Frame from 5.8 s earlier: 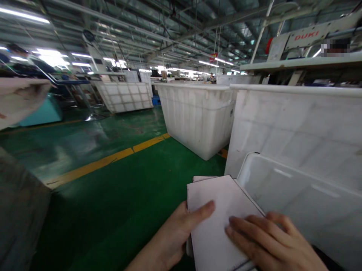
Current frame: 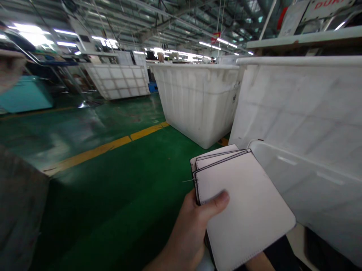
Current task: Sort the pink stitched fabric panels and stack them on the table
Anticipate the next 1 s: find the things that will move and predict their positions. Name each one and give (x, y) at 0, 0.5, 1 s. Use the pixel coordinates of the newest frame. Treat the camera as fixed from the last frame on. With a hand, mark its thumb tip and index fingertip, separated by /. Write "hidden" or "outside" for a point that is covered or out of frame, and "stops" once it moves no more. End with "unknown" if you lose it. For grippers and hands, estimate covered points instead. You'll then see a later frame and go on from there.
stack of pink stitched fabric panels: (240, 205) (239, 204) (221, 192)
left hand: (230, 192)/(223, 178) (226, 191)/(223, 181) (215, 177)/(218, 173)

